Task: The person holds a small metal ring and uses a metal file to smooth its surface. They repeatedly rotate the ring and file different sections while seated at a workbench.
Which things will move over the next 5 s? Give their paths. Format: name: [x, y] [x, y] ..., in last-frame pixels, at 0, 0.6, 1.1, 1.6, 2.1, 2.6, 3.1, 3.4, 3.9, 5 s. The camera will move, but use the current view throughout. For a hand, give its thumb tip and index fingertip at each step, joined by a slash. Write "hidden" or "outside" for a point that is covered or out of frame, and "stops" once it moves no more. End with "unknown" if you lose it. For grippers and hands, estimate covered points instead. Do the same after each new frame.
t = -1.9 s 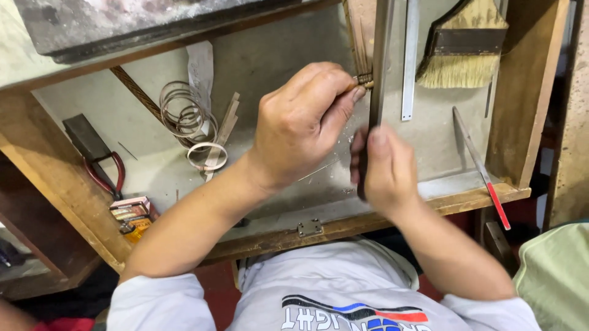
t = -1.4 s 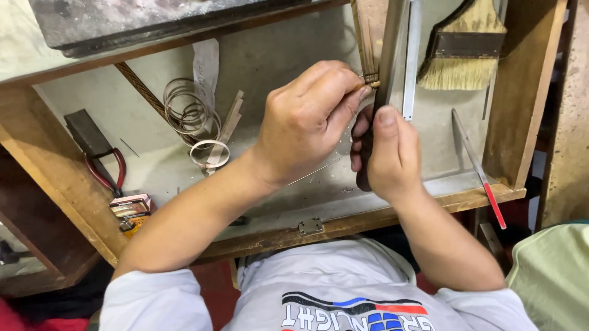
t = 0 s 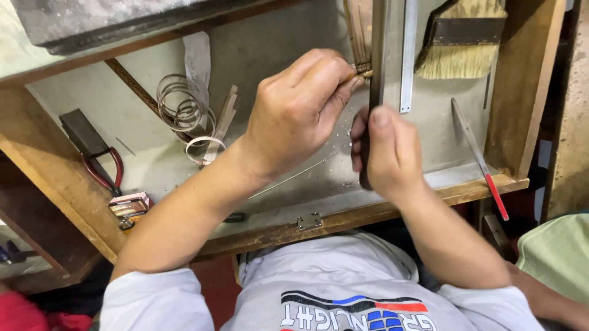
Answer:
large metal file with dark handle: [378, 85] [376, 98] [482, 88] [480, 86] [501, 87] [449, 56] [374, 90] [376, 79] [376, 85] [483, 95]
silver open bangle ring: [364, 74] [364, 75] [376, 130] [380, 146] [392, 142] [368, 72] [362, 76] stops
left hand: [354, 74]/[344, 83] [354, 74]/[345, 83] [348, 115]/[347, 121] [360, 141]/[361, 145] [363, 128]/[361, 135] [353, 82]/[351, 80] [352, 77]/[347, 81] [351, 78]/[348, 78] [352, 78]/[347, 80] [349, 86]/[345, 85]
right hand: [381, 114]/[355, 138] [374, 139]/[354, 157] [418, 124]/[403, 124] [395, 130]/[390, 122] [441, 136]/[417, 110] [405, 67]/[401, 75] [373, 133]/[350, 147] [376, 112]/[351, 131] [373, 126]/[350, 145] [417, 141]/[400, 149]

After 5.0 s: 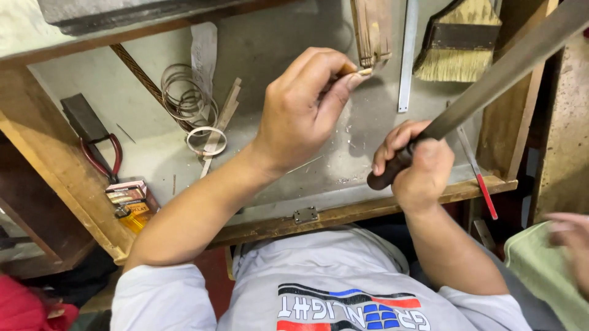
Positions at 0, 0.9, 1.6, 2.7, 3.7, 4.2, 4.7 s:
large metal file with dark handle: [479, 94] [492, 96] [499, 99] [469, 97] [403, 63] [378, 81] [377, 72]
silver open bangle ring: [368, 68] [397, 170] [378, 176] [370, 159] [363, 65] [365, 67] [367, 68]
left hand: [354, 77]/[350, 76] [379, 161]/[377, 162] [383, 171]/[375, 153] [372, 140]/[371, 124] [357, 71]/[351, 68] [360, 69]/[350, 73] [362, 71]/[352, 74]
right hand: [415, 135]/[398, 144] [411, 141]/[396, 120] [416, 145]/[408, 132] [397, 153]/[382, 140] [392, 118]/[380, 83] [373, 140]/[390, 99] [371, 127]/[388, 86]

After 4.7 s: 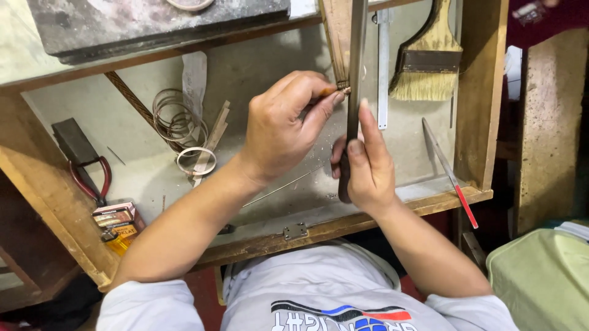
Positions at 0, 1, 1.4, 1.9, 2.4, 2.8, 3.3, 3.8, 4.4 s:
right hand: [354, 144]/[366, 106] [355, 147]/[367, 107] [355, 118]/[368, 77] [355, 117]/[369, 76] [353, 122]/[368, 84] [354, 121]/[369, 80] [353, 119]/[368, 79] [353, 116]/[368, 76] [354, 147]/[365, 110]

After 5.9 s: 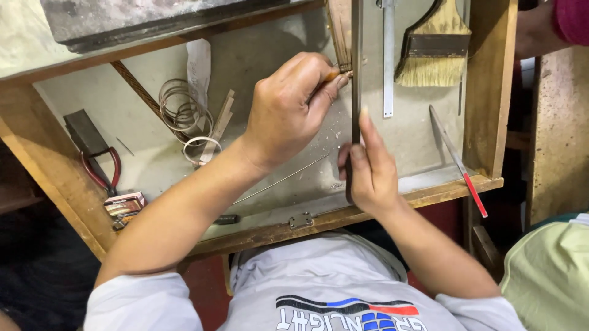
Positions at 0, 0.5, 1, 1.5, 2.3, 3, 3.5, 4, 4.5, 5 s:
large metal file with dark handle: [356, 94] [498, 94] [492, 100] [509, 96] [528, 159] [523, 161] [515, 147] [517, 145] [463, 101] [463, 98]
silver open bangle ring: [347, 74] [373, 119] [381, 146] [392, 160] [395, 183] [393, 186] [385, 185] [384, 182] [377, 168] [373, 159]
left hand: [341, 75]/[325, 88] [349, 115]/[349, 119] [367, 146]/[369, 153] [373, 162]/[371, 155] [380, 197]/[392, 188] [379, 199]/[393, 191] [373, 202]/[381, 192] [371, 200]/[383, 188] [360, 150]/[372, 139] [362, 155]/[376, 161]
right hand: [357, 149]/[365, 113] [440, 152]/[436, 125] [426, 156]/[429, 139] [415, 165]/[416, 144] [417, 189]/[414, 177] [411, 190]/[409, 182] [403, 183]/[400, 174] [402, 185]/[400, 174] [413, 145]/[398, 137] [398, 145]/[393, 128]

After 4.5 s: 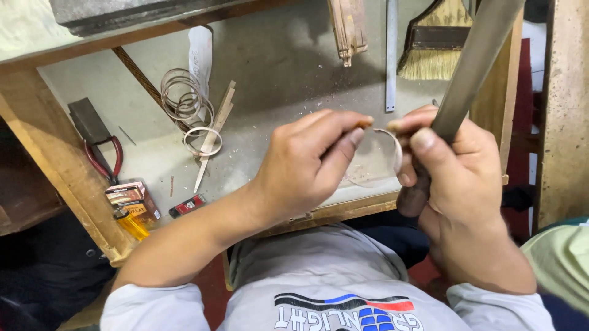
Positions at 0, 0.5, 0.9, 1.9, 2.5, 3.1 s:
large metal file with dark handle: [465, 88] [465, 85] [484, 80] [486, 86] [459, 79] [411, 48]
silver open bangle ring: [375, 156] [371, 148] [381, 165] [376, 168] [372, 150] [351, 61]
left hand: [358, 136]/[370, 126] [360, 144]/[375, 150] [364, 156]/[378, 166] [360, 157]/[368, 173] [350, 132]/[363, 119] [334, 67]/[331, 63]
right hand: [412, 133]/[398, 126] [398, 134]/[394, 116] [401, 145]/[392, 140] [391, 147]/[388, 142] [403, 127]/[392, 116] [377, 62]/[380, 56]

